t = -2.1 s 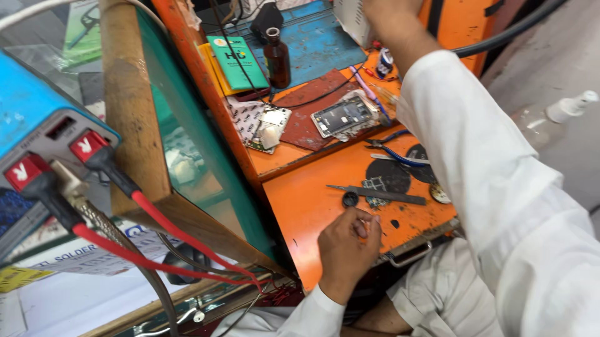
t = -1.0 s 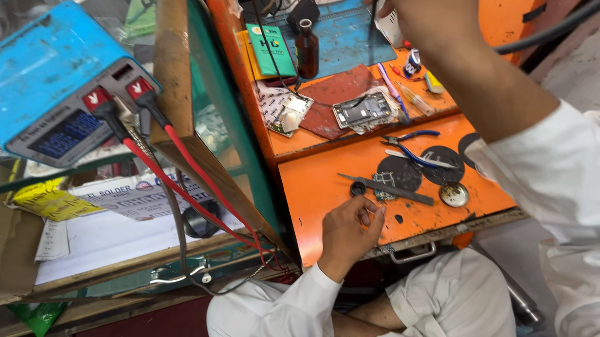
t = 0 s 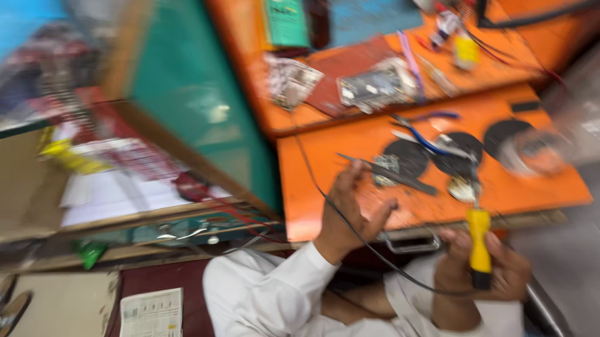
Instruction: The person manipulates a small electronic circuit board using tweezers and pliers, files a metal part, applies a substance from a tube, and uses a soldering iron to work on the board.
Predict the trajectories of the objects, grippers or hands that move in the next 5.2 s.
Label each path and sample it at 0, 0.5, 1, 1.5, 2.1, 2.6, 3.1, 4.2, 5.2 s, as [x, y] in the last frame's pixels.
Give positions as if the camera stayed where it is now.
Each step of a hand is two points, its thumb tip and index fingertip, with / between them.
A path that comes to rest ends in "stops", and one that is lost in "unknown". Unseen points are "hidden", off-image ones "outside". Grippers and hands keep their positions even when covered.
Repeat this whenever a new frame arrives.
yellow-handled soldering iron: [478, 223] [508, 220] [417, 218] [395, 217] [387, 220] [381, 213] [391, 214] [410, 214] [372, 210]
small black bottle cap: [338, 172] [338, 172] [338, 172] [338, 172] [346, 180] [351, 184] [344, 181] [332, 179] [344, 183]
left hand: [393, 201]/[358, 161] [448, 193]/[417, 146] [354, 186]/[308, 155] [348, 187]/[323, 164] [350, 190]/[339, 169] [352, 192]/[346, 173] [351, 189]/[339, 171] [335, 190]/[328, 170] [336, 194]/[344, 170]
right hand: [471, 238]/[487, 238] [505, 245]/[529, 226] [420, 238]/[433, 228] [394, 228]/[404, 216] [387, 229]/[393, 212] [378, 224]/[386, 207] [397, 229]/[400, 210] [439, 223]/[419, 208] [372, 220]/[375, 206]

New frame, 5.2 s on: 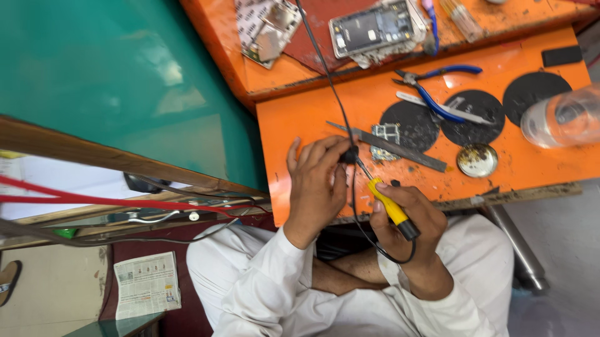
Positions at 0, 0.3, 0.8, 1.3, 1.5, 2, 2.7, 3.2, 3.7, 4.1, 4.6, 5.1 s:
yellow-handled soldering iron: [379, 188] [372, 187] [369, 185] [368, 184] [366, 186] [367, 186] [418, 183] [418, 190] [434, 189] [436, 214] [431, 222] [430, 215]
small black bottle cap: [349, 155] [339, 157] [335, 160] [337, 160] [336, 161] [337, 163] [320, 146] [313, 141] stops
left hand: [339, 167]/[351, 141] [334, 167]/[343, 141] [330, 169]/[342, 145] [330, 170]/[344, 146] [330, 168]/[344, 145] [331, 169]/[345, 146] [328, 157]/[312, 138] [330, 157]/[304, 130] [323, 153]/[305, 120] [356, 180]/[358, 163] [375, 195]/[379, 173] [377, 191]/[380, 170]
right hand: [378, 199]/[383, 185] [373, 197]/[376, 183] [370, 198]/[372, 183] [370, 198]/[371, 182] [367, 199]/[369, 182] [368, 198]/[371, 182] [445, 197]/[427, 179] [445, 201]/[424, 185] [429, 206]/[451, 194] [436, 226]/[455, 214] [442, 230]/[453, 222] [443, 223]/[450, 217]

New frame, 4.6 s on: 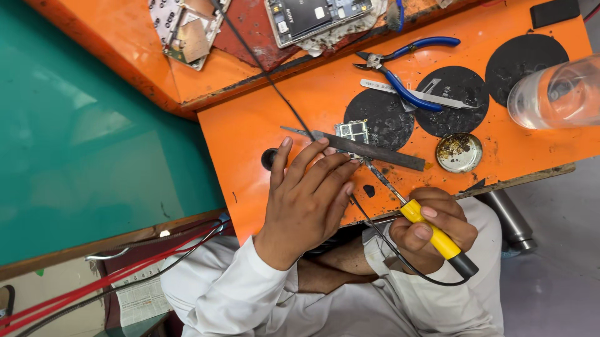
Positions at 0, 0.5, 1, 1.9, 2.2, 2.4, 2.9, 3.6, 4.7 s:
yellow-handled soldering iron: [413, 212] [412, 205] [410, 202] stops
small green circuit board: [352, 138] [349, 128] stops
right hand: [425, 222]/[437, 209] [426, 215]/[435, 204] [423, 212]/[433, 203] [418, 208]/[427, 201] [415, 208]/[423, 199] [416, 207]/[421, 199] [419, 204]/[424, 198] stops

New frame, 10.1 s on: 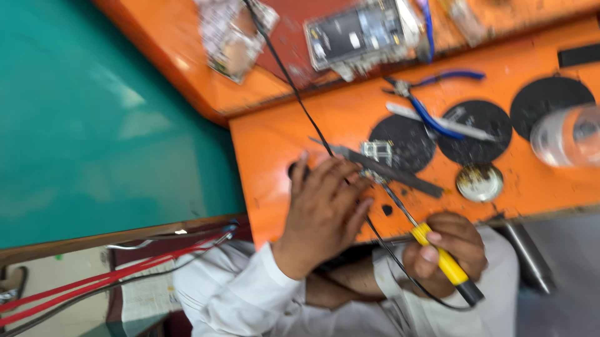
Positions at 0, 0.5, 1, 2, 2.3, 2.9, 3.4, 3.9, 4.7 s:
yellow-handled soldering iron: [423, 234] [413, 214] [422, 232] [420, 219] [425, 230] [427, 243] stops
small green circuit board: [377, 157] [372, 163] [372, 163] [372, 163] [371, 171] stops
left hand: [366, 202]/[367, 180] [357, 194]/[356, 175] [359, 210]/[365, 188] [360, 200]/[361, 183] [366, 204]/[366, 192] [365, 203]/[364, 192] [368, 201]/[367, 192] [370, 208]/[375, 191] [371, 208]/[377, 189]
right hand: [432, 246]/[440, 235] [416, 215]/[429, 207] [433, 237]/[439, 225] [430, 223]/[437, 216] [433, 237]/[444, 226] [439, 252]/[443, 244] [439, 253]/[444, 243] [436, 255]/[440, 246] [432, 258]/[435, 246]

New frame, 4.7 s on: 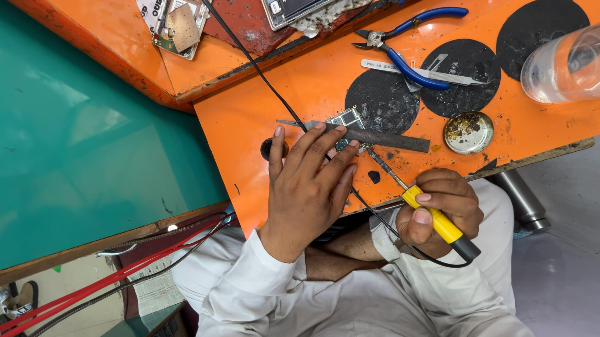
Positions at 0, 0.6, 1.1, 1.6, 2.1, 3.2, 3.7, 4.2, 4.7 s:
yellow-handled soldering iron: [413, 197] [414, 196] [413, 195] [411, 193] [415, 195] [403, 200] [399, 201] stops
right hand: [422, 209]/[426, 196] [427, 208]/[432, 196] [425, 207]/[430, 195] [425, 202]/[429, 189] [428, 205]/[432, 194] [409, 211]/[416, 200] [407, 214]/[411, 201] [400, 216]/[402, 202] [403, 215]/[406, 201]

